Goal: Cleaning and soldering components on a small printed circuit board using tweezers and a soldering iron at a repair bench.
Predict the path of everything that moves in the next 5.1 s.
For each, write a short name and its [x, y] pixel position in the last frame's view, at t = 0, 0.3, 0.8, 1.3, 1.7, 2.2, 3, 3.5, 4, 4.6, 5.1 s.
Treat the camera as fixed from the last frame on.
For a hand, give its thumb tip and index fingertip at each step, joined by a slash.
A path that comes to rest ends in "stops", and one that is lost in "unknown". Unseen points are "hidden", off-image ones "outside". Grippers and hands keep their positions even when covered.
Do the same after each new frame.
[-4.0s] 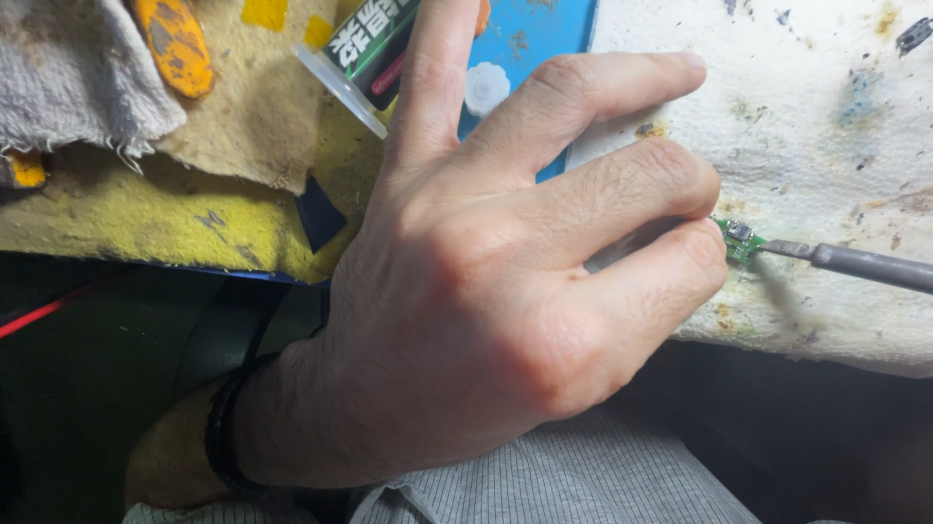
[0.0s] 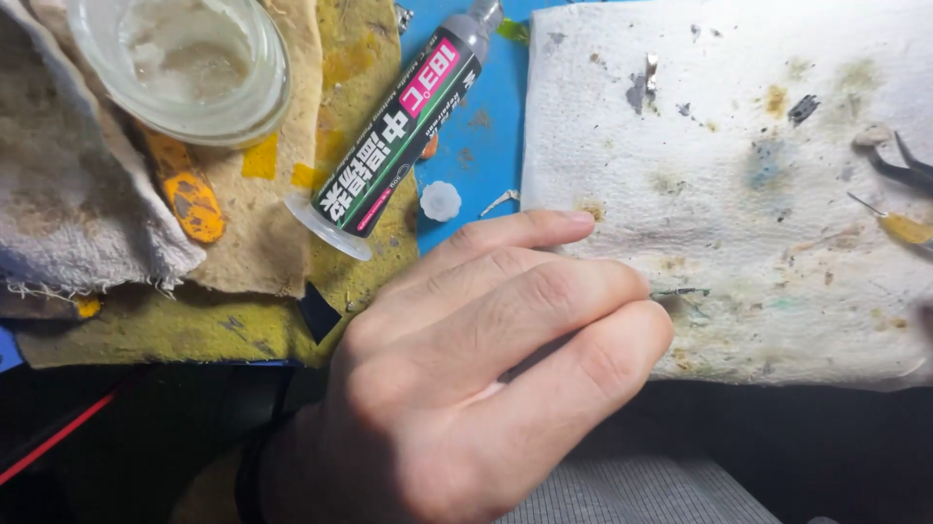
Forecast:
small green circuit board: [671, 295] [678, 297] [666, 304] [675, 317] [660, 350] [660, 350] [660, 350] [660, 350] [660, 350] [687, 347] [660, 312]
black curved tweezers: [910, 169] [910, 169] [910, 169] [910, 169] outside hidden outside outside outside [879, 468] [782, 403]
small dirty cotton wad: [872, 138] [872, 138] [872, 138] [872, 138] [872, 138] [905, 295] [787, 437] outside [707, 504] [733, 291] [690, 267]
left hand: [608, 318]/[634, 328] [602, 309]/[624, 318] [568, 322]/[599, 329] [671, 375]/[647, 379] [687, 387]/[710, 373] [773, 216]/[814, 251] [690, 522]/outside outside [751, 522]/[686, 516] [719, 485]/[669, 376] [644, 332]/[598, 346]

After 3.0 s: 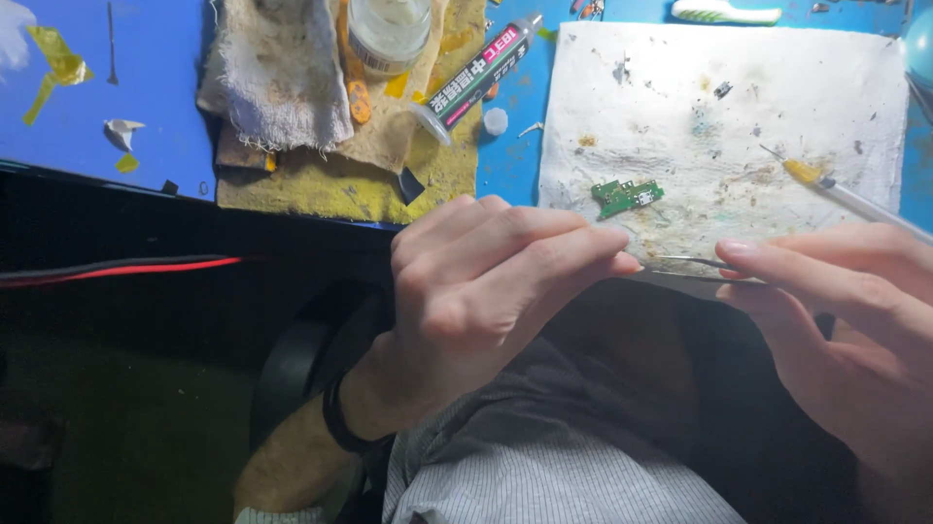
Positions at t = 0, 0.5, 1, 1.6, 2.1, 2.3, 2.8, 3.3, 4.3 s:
small green circuit board: [625, 196] [625, 196] [625, 196] [644, 191] [632, 193] [631, 190] [628, 188] [631, 195] [626, 197]
black curved tweezers: [729, 271] [728, 268] [727, 266] [775, 222] [738, 205] [756, 212] [745, 208] [760, 217] [728, 216]
small dirty cotton wad: [692, 219] [648, 262] [653, 258] [701, 212] [675, 200] [679, 200] [681, 202] [701, 211] [670, 209]
left hand: [636, 261]/[621, 247] [674, 281]/[634, 258] [675, 265]/[632, 250] [660, 258]/[627, 184] [620, 191]/[589, 196] [619, 180]/[580, 199] [617, 177]/[577, 198] [613, 186]/[596, 184] [617, 188]/[591, 188]
right hand: [736, 268]/[737, 250] [736, 254]/[725, 253] [743, 246]/[723, 252] [808, 228]/[780, 214] [764, 207]/[738, 201] [764, 219]/[745, 212] [776, 220]/[749, 214] [795, 228]/[768, 227] [759, 217]/[729, 217]

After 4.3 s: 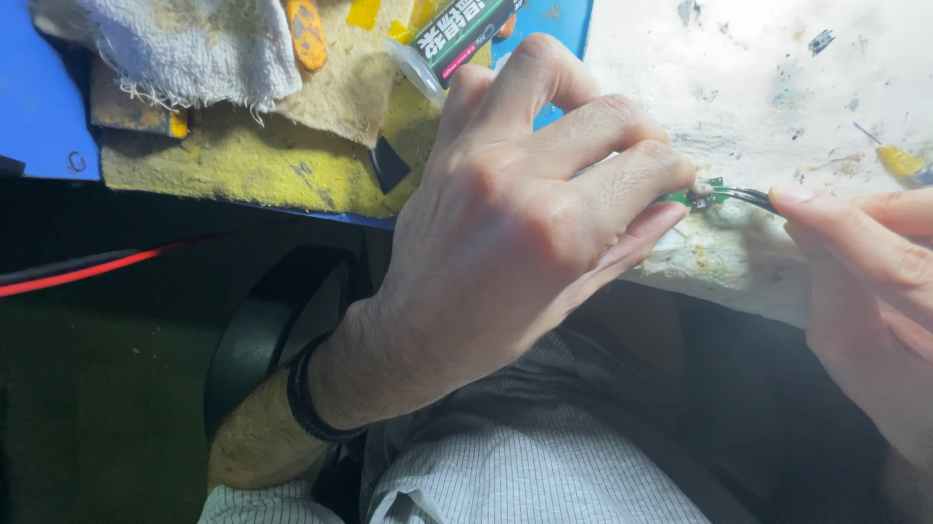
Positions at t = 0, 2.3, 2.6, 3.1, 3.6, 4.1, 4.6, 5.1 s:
small green circuit board: [691, 196] [702, 223] stops
black curved tweezers: [776, 202] hidden hidden [798, 197] [825, 205] [835, 202] [816, 219] [821, 207]
small dirty cotton wad: [701, 188] hidden hidden [708, 226] [725, 220] [762, 223] [738, 215] [733, 205]
left hand: [677, 182]/[651, 186] [714, 246]/[667, 202] [701, 248]/[677, 208] [710, 239]/[678, 211] [771, 268]/[772, 165] [800, 234]/[742, 215] [809, 232]/[728, 225] [694, 215]/[680, 186]

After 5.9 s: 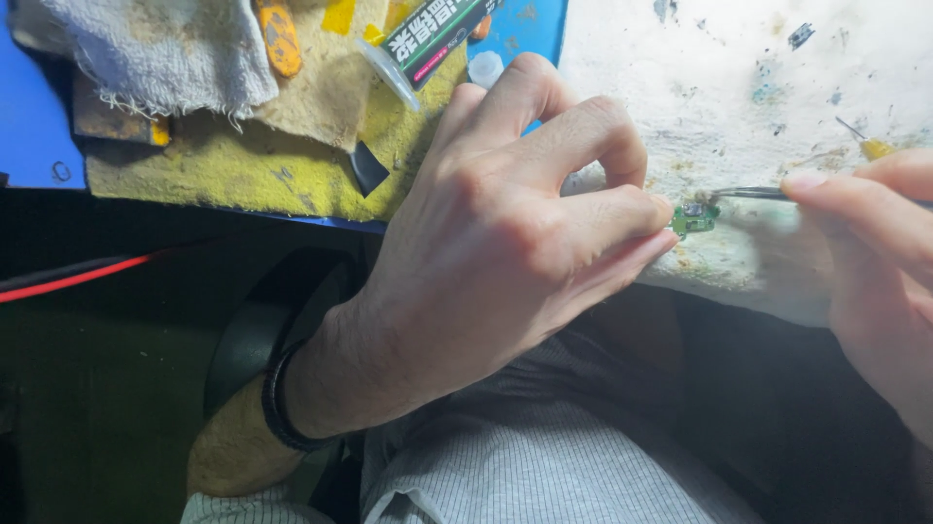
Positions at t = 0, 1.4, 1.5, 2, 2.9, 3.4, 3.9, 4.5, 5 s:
small green circuit board: [688, 217] [688, 219] [688, 217] [688, 218] [684, 231] [684, 227] [693, 231] [689, 233] [695, 246]
black curved tweezers: [787, 194] [762, 209] [763, 204] [779, 214] [798, 216] [782, 219] [842, 194] [870, 178] [893, 164]
small dirty cotton wad: [704, 196] [689, 212] [690, 209] [701, 218] [724, 232] [707, 228] [771, 202] [803, 187] [832, 173]
left hand: [675, 205]/[616, 234] [672, 207]/[627, 224] [674, 205]/[625, 224] [675, 209]/[623, 225] [681, 251]/[652, 217] [682, 247]/[652, 217] [690, 254]/[668, 215] [674, 259]/[647, 216] [680, 262]/[663, 220]
right hand: [829, 191]/[802, 193] [797, 203]/[781, 204] [815, 198]/[794, 203] [821, 207]/[794, 217] [820, 207]/[794, 215] [819, 211]/[792, 218] [892, 184]/[865, 196] unknown

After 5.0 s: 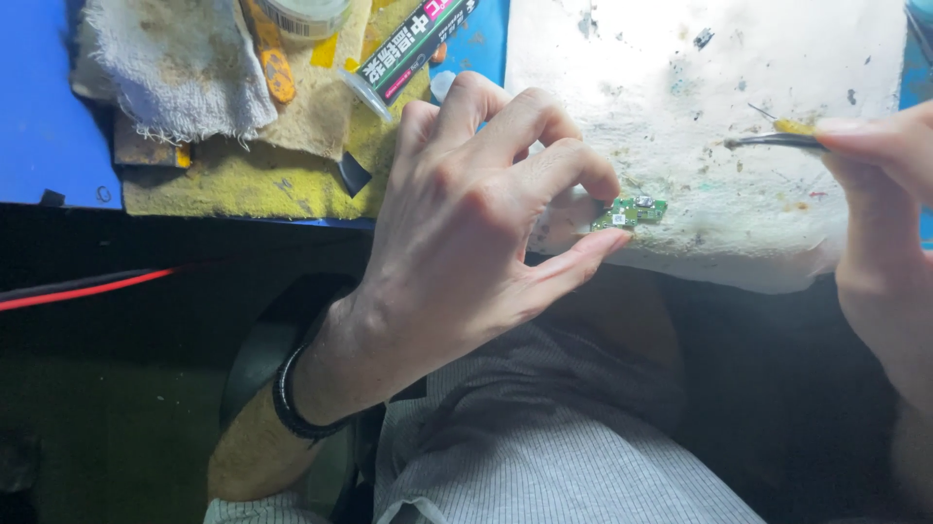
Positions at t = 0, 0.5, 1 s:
black curved tweezers: [809, 141] [781, 160] [772, 155]
small dirty cotton wad: [730, 144] [706, 135] [698, 156]
left hand: [625, 234]/[599, 194] [627, 246]/[610, 210] [618, 209]/[622, 229]
right hand: [854, 134]/[827, 141] [762, 149]/[768, 127] [773, 149]/[774, 126]

